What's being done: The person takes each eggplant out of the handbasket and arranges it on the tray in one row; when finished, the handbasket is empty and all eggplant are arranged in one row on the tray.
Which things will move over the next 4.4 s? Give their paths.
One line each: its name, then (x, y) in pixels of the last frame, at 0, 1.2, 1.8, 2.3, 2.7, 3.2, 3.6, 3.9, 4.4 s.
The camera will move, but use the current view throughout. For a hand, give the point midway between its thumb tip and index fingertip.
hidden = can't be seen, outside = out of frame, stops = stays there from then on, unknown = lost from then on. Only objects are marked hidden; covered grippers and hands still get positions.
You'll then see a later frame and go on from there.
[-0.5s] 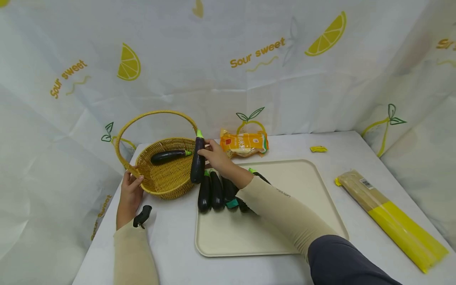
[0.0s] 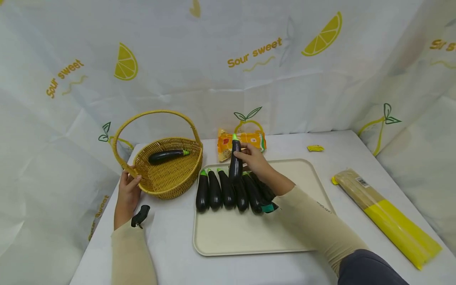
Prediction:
dark eggplant with green stem: (236, 160) (276, 184) (278, 187) (275, 184) stops
right hand: (241, 149) (275, 172) (278, 175) (265, 163) (203, 154) (176, 151) (178, 153) (180, 159) (174, 162)

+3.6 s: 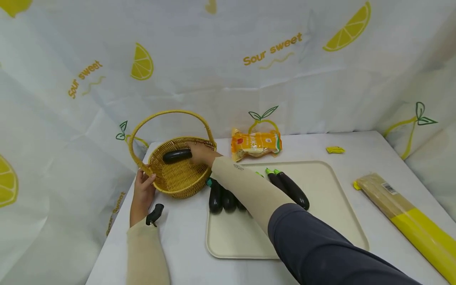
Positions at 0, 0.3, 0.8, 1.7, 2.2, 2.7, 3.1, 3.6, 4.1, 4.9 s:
dark eggplant with green stem: (180, 155) (179, 161) (182, 157) (172, 163) (194, 151) (247, 154) (289, 162) (305, 182) (307, 189) (309, 192)
right hand: (192, 153) (194, 158) (187, 161) (180, 160) (200, 148) (255, 150) (297, 155) (313, 173) (314, 183) (317, 185)

